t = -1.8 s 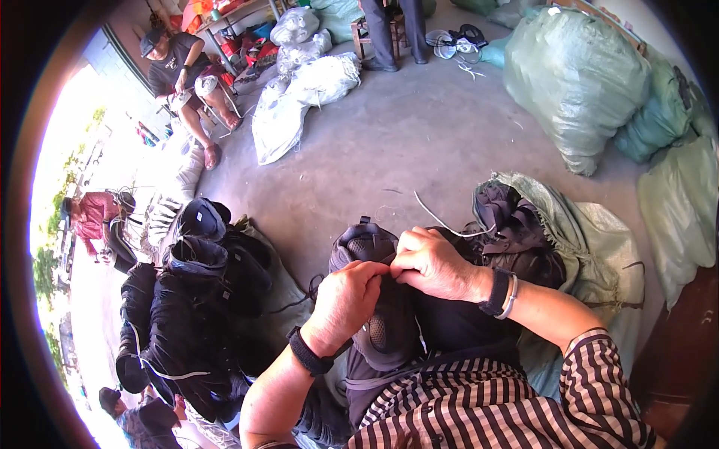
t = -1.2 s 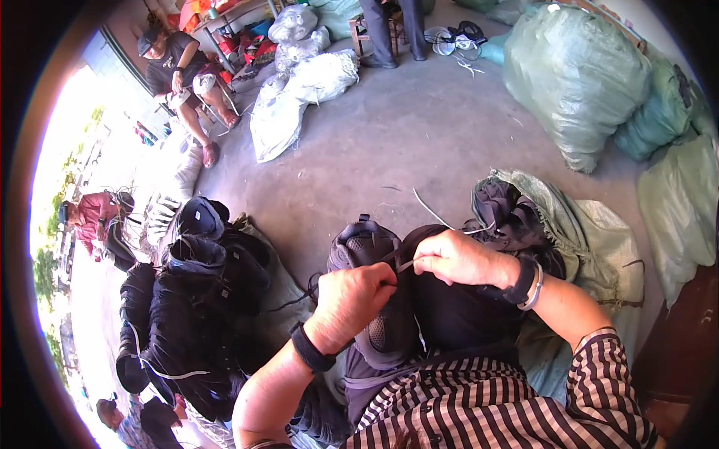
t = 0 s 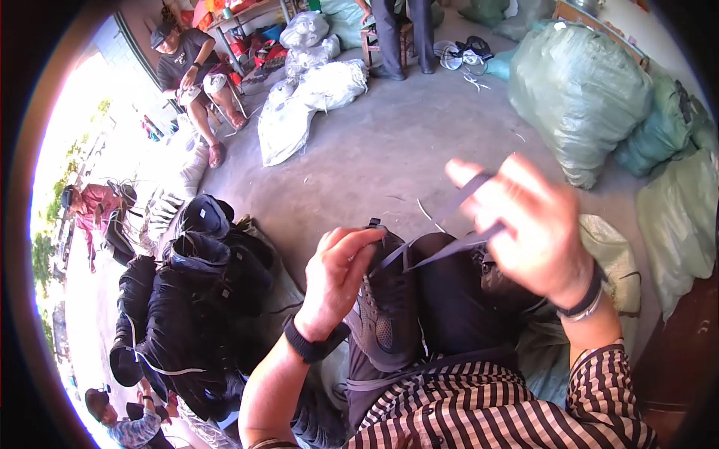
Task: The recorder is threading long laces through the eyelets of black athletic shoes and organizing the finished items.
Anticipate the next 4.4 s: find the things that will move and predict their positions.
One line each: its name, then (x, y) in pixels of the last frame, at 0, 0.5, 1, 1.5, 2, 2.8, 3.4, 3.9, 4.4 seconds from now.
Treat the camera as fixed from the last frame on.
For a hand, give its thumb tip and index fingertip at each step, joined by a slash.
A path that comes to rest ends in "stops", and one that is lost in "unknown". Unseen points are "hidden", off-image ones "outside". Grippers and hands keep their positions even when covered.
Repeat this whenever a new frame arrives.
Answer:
black athletic shoe upper: (382, 303) (372, 299) (372, 299) (372, 299) (372, 299) (375, 302) (377, 298) (383, 314) (396, 315)
dark flat shoelace: (433, 222) (433, 262) (407, 257) (373, 290) (384, 282) (373, 296) (373, 284) hidden hidden
left hand: (373, 251)/(378, 235) (405, 304)/(409, 257) (246, 240)/(257, 247) (172, 316)/(177, 322) (308, 266)/(317, 272) (340, 287)/(342, 295) (351, 276)/(344, 278) (366, 283)/(366, 272) (408, 258)/(398, 251)
right hand: (480, 210)/(462, 168) (458, 248)/(438, 209) (522, 225)/(524, 172) (561, 231)/(557, 227) (440, 242)/(438, 241) (404, 278)/(411, 275) (409, 271)/(411, 262) (423, 270)/(422, 267) (423, 259)/(418, 257)

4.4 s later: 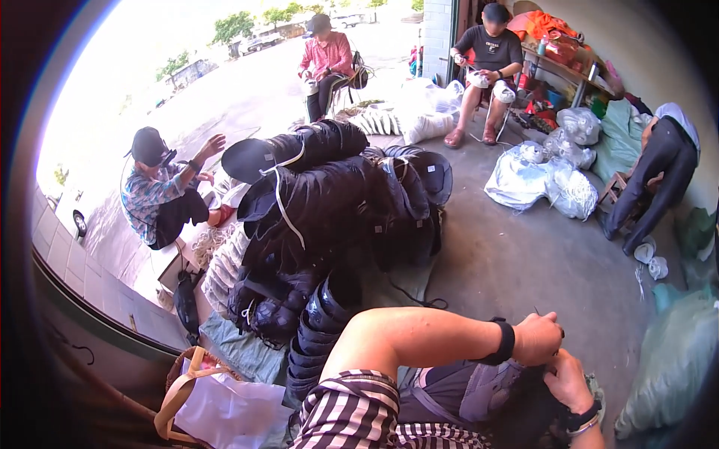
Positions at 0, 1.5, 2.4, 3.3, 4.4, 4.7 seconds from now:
black athletic shoe upper: (491, 384) (503, 365) stops
dark flat shoelace: hidden (567, 354) (519, 349) (522, 357) (515, 359) (525, 359)
left hand: (545, 363)/(542, 353) (552, 314)/(551, 327) (447, 215)/(457, 216) (514, 334)/(506, 338) (522, 336)/(516, 332) (520, 332)/(508, 337)
right hand: (547, 372)/(545, 368) (627, 352)/(624, 346) (549, 372)/(548, 369) (545, 365)/(545, 358) (533, 358)/(537, 359) (607, 308)/(602, 313)

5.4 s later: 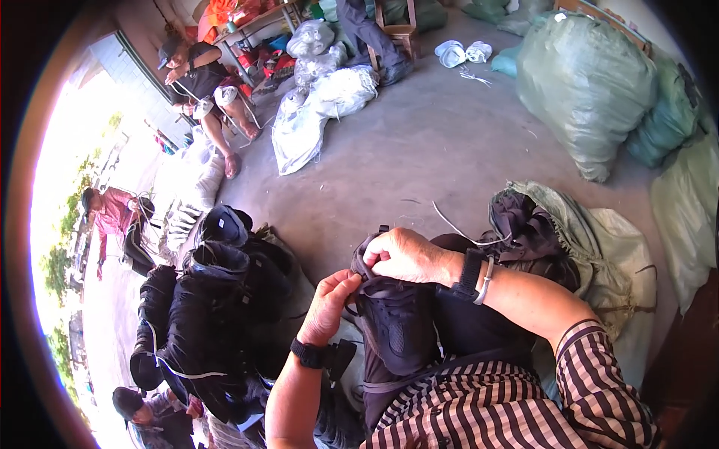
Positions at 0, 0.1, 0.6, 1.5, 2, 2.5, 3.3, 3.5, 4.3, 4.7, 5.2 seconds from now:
black athletic shoe upper: (395, 305) (396, 303) (395, 303) (371, 314) (344, 333) (293, 342) (344, 313) (377, 327) hidden hidden hidden
black athletic shoe upper: hidden hidden hidden hidden hidden (373, 321) (480, 247) (406, 273) (379, 311) (393, 311) (400, 310)
dark flat shoelace: (393, 292) (394, 290) (404, 279) (369, 310) (311, 340) (259, 347) (326, 305) (367, 318) hidden hidden hidden
left hand: (356, 275)/(362, 287) (359, 272)/(366, 286) (360, 271)/(365, 289) (334, 257)/(345, 254) (288, 297)/(301, 282) (308, 318)/(319, 301) (318, 300)/(317, 282) (358, 274)/(361, 262) (384, 310)/(347, 254) (398, 316)/(361, 257) (387, 297)/(373, 255)
right hand: (376, 268)/(373, 264) (375, 267)/(371, 262) (454, 211)/(458, 210) (416, 295)/(404, 276) (388, 283)/(377, 275) (360, 269)/(357, 256) (441, 205)/(425, 202) (417, 217)/(400, 211) (387, 248)/(391, 242) (410, 261)/(410, 252) (424, 269)/(418, 241)

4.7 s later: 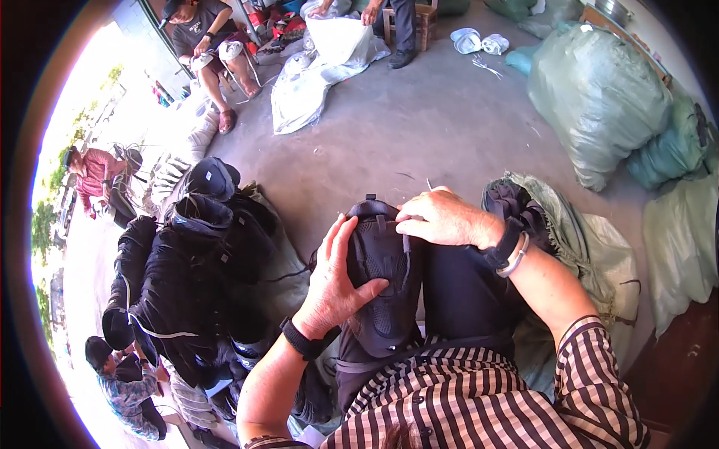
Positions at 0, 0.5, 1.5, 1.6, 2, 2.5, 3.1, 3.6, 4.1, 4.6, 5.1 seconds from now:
black athletic shoe upper: (383, 278) (391, 278) (381, 258) (381, 258) (381, 258) (381, 258) (382, 257) (384, 263) stops
dark flat shoelace: hidden hidden (454, 296) (457, 267) (452, 277) (424, 317) (402, 271) (401, 281) (418, 309) (310, 292) (373, 271)
left hand: (384, 286)/(351, 218) (374, 264)/(365, 218) (391, 332)/(398, 343) (352, 316)/(361, 328) (363, 322)/(366, 323) (418, 326)/(413, 313) (388, 295)/(381, 288) (384, 280)/(366, 282) (411, 311)/(405, 279) (166, 271)/(172, 249) (173, 332)/(174, 325)
right hand: (403, 230)/(403, 221) (416, 239)/(413, 210) (517, 241)/(509, 229) (564, 195)/(562, 186) (538, 224)/(533, 202) (439, 309)/(429, 308) (417, 269)/(419, 264) (412, 276)/(413, 272) (402, 272)/(397, 275) (426, 309)/(425, 311) (556, 147)/(544, 147)

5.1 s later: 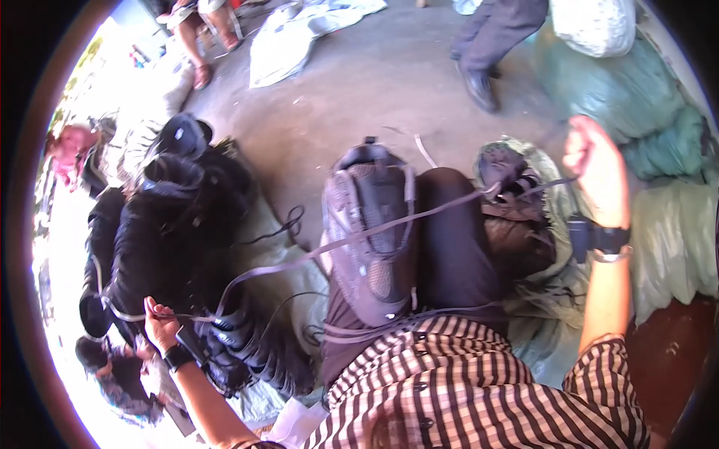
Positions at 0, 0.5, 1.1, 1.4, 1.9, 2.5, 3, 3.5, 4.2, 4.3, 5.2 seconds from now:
black athletic shoe upper: (371, 236) (371, 236) (371, 236) (371, 236) (371, 236) (371, 236) (371, 236) (371, 236) (380, 224) stops
dark flat shoelace: (365, 233) (397, 266) (229, 183) hidden hidden hidden hidden hidden hidden hidden hidden
dark flat shoelace: (365, 333) (365, 333) (365, 333) (372, 330) (442, 323) (412, 329) (436, 260) (352, 294) (396, 246) (394, 246) (392, 242)
left hand: (147, 303)/(147, 295) (446, 332)/(442, 327) (111, 228)/(120, 211) (193, 283)/(195, 293) (445, 337)/(452, 295) (405, 308)/(405, 252) (368, 296)/(366, 294) (395, 296)/(397, 285) (372, 253)/(356, 251) (379, 249)/(359, 248) (382, 242)/(362, 243)
right hand: (585, 123)/(571, 119) (398, 255)/(391, 254) (452, 264)/(454, 270) (459, 323)/(460, 314) (458, 324)/(464, 318) (485, 296)/(486, 296) (506, 238)/(509, 232) (419, 296)/(405, 285) (417, 242)/(419, 237) (416, 245)/(419, 242) (403, 241)/(405, 243)

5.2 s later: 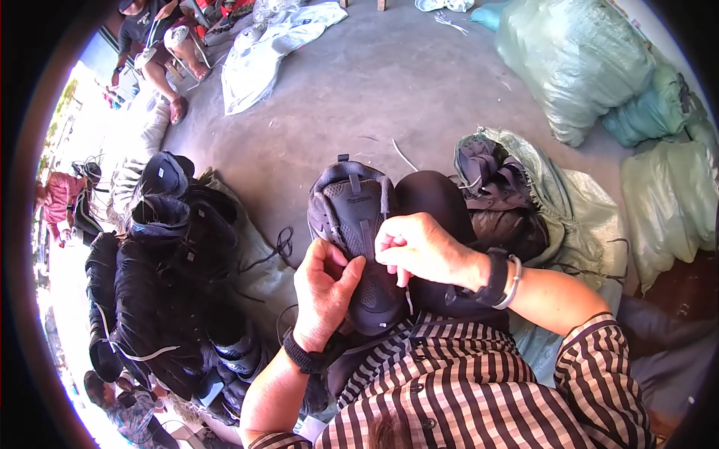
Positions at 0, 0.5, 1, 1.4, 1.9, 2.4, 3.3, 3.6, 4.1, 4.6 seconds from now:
dark flat shoelace: (372, 257) (368, 267) (366, 266) (366, 268) (368, 265) (371, 262) (382, 262) (393, 263) (427, 216) (379, 288)
left hand: (360, 260)/(341, 264) (358, 273)/(345, 266) (355, 276)/(346, 261) (354, 279)/(352, 255) (345, 265)/(346, 265) (214, 238)/(221, 241) (148, 315)/(146, 303) (306, 219)/(328, 201) (341, 271)/(360, 287) (403, 301)/(411, 315)
right hand: (379, 255)/(382, 257) (390, 256)/(395, 252) (388, 262)/(393, 255) (381, 255)/(387, 247) (373, 266)/(375, 259) (490, 230)/(459, 241) (642, 202)/(634, 197) (471, 210)/(461, 239) (539, 109)/(547, 152) (400, 308)/(402, 307)

